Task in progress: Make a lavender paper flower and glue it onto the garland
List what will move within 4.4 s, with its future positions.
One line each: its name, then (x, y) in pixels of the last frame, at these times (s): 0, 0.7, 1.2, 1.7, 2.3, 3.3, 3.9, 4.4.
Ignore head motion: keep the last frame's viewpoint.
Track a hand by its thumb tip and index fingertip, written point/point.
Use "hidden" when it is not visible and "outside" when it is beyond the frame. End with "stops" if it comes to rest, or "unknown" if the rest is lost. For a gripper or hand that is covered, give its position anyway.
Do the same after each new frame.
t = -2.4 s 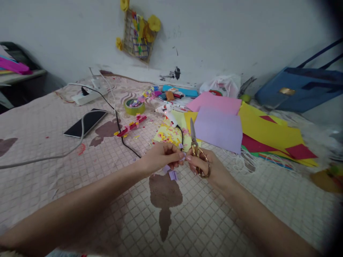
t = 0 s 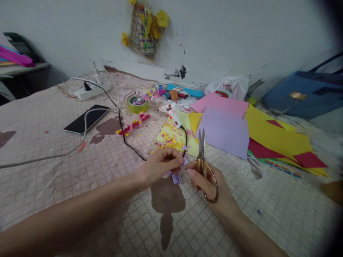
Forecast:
gold-handled scissors: (202, 163) (202, 161) (191, 174) (191, 174) (191, 174) (191, 176) (195, 169) (192, 174)
small folded lavender paper piece: (184, 161) (187, 169) (178, 151) (178, 151) (178, 151) (176, 153) (178, 155) (179, 154)
left hand: (187, 160)/(182, 164) (191, 169)/(187, 172) (180, 150)/(177, 153) (180, 150)/(176, 153) (181, 151)/(176, 153) (179, 152)/(175, 154) (180, 155)/(176, 157) (182, 154)/(178, 156)
right hand: (189, 170)/(189, 173) (191, 167)/(192, 176) (186, 176)/(189, 190) (185, 178)/(192, 192) (185, 177)/(192, 192) (186, 179)/(194, 196) (192, 172)/(190, 186) (190, 176)/(188, 190)

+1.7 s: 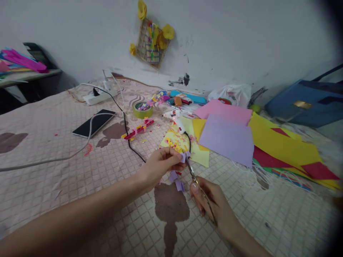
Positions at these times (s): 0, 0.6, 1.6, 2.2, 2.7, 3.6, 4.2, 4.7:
gold-handled scissors: (195, 181) (195, 182) (195, 184) (200, 176) (197, 181) (195, 182) (195, 182) (202, 177)
small folded lavender paper piece: (183, 157) (182, 158) (181, 159) (183, 162) (184, 160) (183, 157) (183, 157) (195, 181)
left hand: (185, 156)/(181, 159) (186, 157)/(181, 159) (184, 158)/(180, 161) (185, 162)/(181, 164) (186, 160)/(182, 163) (185, 157)/(181, 160) (186, 157)/(181, 159) (195, 180)/(197, 183)
right hand: (189, 185)/(196, 201) (190, 185)/(197, 201) (190, 186)/(199, 204) (197, 179)/(194, 193) (194, 183)/(192, 198) (189, 186)/(195, 201) (188, 186)/(195, 201) (201, 176)/(198, 189)

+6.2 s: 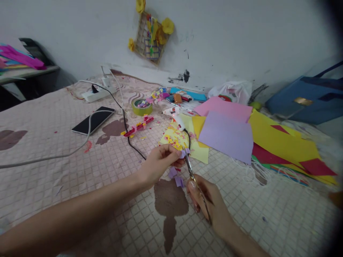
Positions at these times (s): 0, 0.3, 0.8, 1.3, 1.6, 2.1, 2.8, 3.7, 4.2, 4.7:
gold-handled scissors: (193, 179) (193, 179) (193, 179) (194, 179) (194, 179) (195, 179) (205, 170) (198, 180) stops
small folded lavender paper piece: (182, 154) (182, 154) (182, 154) (183, 153) (182, 153) (181, 154) (188, 165) (183, 155) stops
left hand: (184, 153)/(181, 157) (183, 153)/(180, 157) (184, 152)/(181, 157) (184, 152)/(180, 156) (184, 152)/(180, 156) (184, 154)/(180, 157) (190, 163)/(185, 168) (186, 154)/(182, 159) stops
right hand: (188, 183)/(194, 198) (187, 181)/(193, 197) (187, 182)/(192, 197) (188, 182)/(192, 196) (188, 182)/(193, 197) (189, 180)/(193, 196) (191, 177)/(191, 182) (191, 181)/(195, 195) stops

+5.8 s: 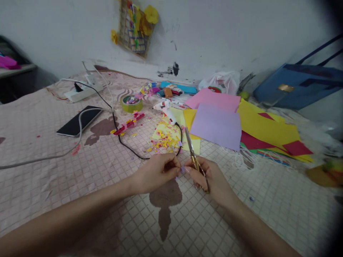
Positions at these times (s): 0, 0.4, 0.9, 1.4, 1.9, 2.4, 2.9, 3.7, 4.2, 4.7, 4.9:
gold-handled scissors: (195, 159) (192, 161) (197, 158) (188, 168) (188, 170) (189, 169) (189, 171) stops
small folded lavender paper piece: (183, 170) (181, 170) (182, 163) (173, 145) stops
left hand: (180, 171)/(180, 174) (180, 168)/(179, 173) (186, 166)/(181, 168) (173, 145)/(170, 149) (174, 148)/(171, 151) (173, 148)/(172, 151) (174, 148)/(171, 151) (173, 147)/(170, 150) (174, 149)/(171, 152) (174, 148)/(171, 151) (172, 147)/(169, 149)
right hand: (184, 168)/(185, 172) (183, 172)/(185, 174) (185, 165)/(187, 171) (184, 171)/(189, 184) (182, 173)/(191, 185) (183, 171)/(194, 185) (182, 173)/(192, 186) (180, 177)/(193, 187) (182, 173)/(190, 186) stops

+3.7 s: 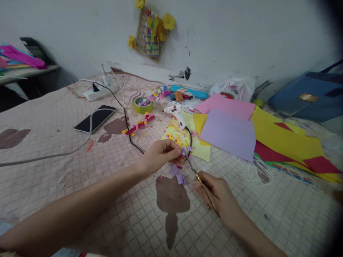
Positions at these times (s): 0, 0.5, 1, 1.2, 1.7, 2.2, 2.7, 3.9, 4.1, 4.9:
small folded lavender paper piece: (184, 151) (184, 150) (184, 150) (184, 151) (183, 151) (179, 153) (181, 156) (178, 158) stops
left hand: (184, 151)/(181, 154) (186, 153)/(183, 156) (186, 152)/(182, 155) (184, 151)/(180, 153) (184, 152)/(180, 154) (180, 155)/(176, 155) (182, 158)/(179, 158) (179, 160)/(178, 159) stops
right hand: (190, 183)/(203, 195) (193, 179)/(200, 194) (191, 180)/(199, 196) (191, 179)/(199, 195) (192, 181)/(199, 195) (192, 184)/(202, 198) (197, 183)/(201, 199) (193, 186)/(206, 199) stops

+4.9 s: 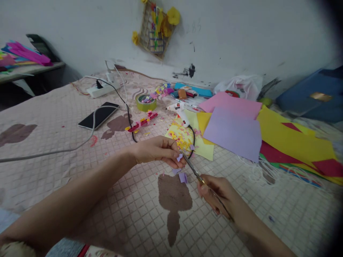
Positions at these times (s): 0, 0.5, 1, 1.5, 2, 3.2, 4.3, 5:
gold-handled scissors: (201, 181) (201, 181) (201, 181) (201, 181) (202, 184) (203, 188) (203, 187) (209, 165)
small folded lavender paper piece: (180, 157) (180, 157) (180, 157) (179, 157) (175, 162) (174, 166) (173, 167) (196, 166)
left hand: (182, 158)/(179, 158) (182, 158)/(179, 158) (181, 158)/(179, 157) (181, 158)/(179, 157) (178, 163)/(173, 162) (177, 165)/(173, 167) (177, 167)/(173, 167) (197, 167)/(192, 170)
right hand: (198, 185)/(209, 199) (196, 185)/(208, 200) (198, 185)/(208, 200) (197, 184)/(208, 200) (196, 189)/(209, 202) (202, 192)/(213, 205) (204, 190)/(213, 206) (197, 171)/(197, 177)

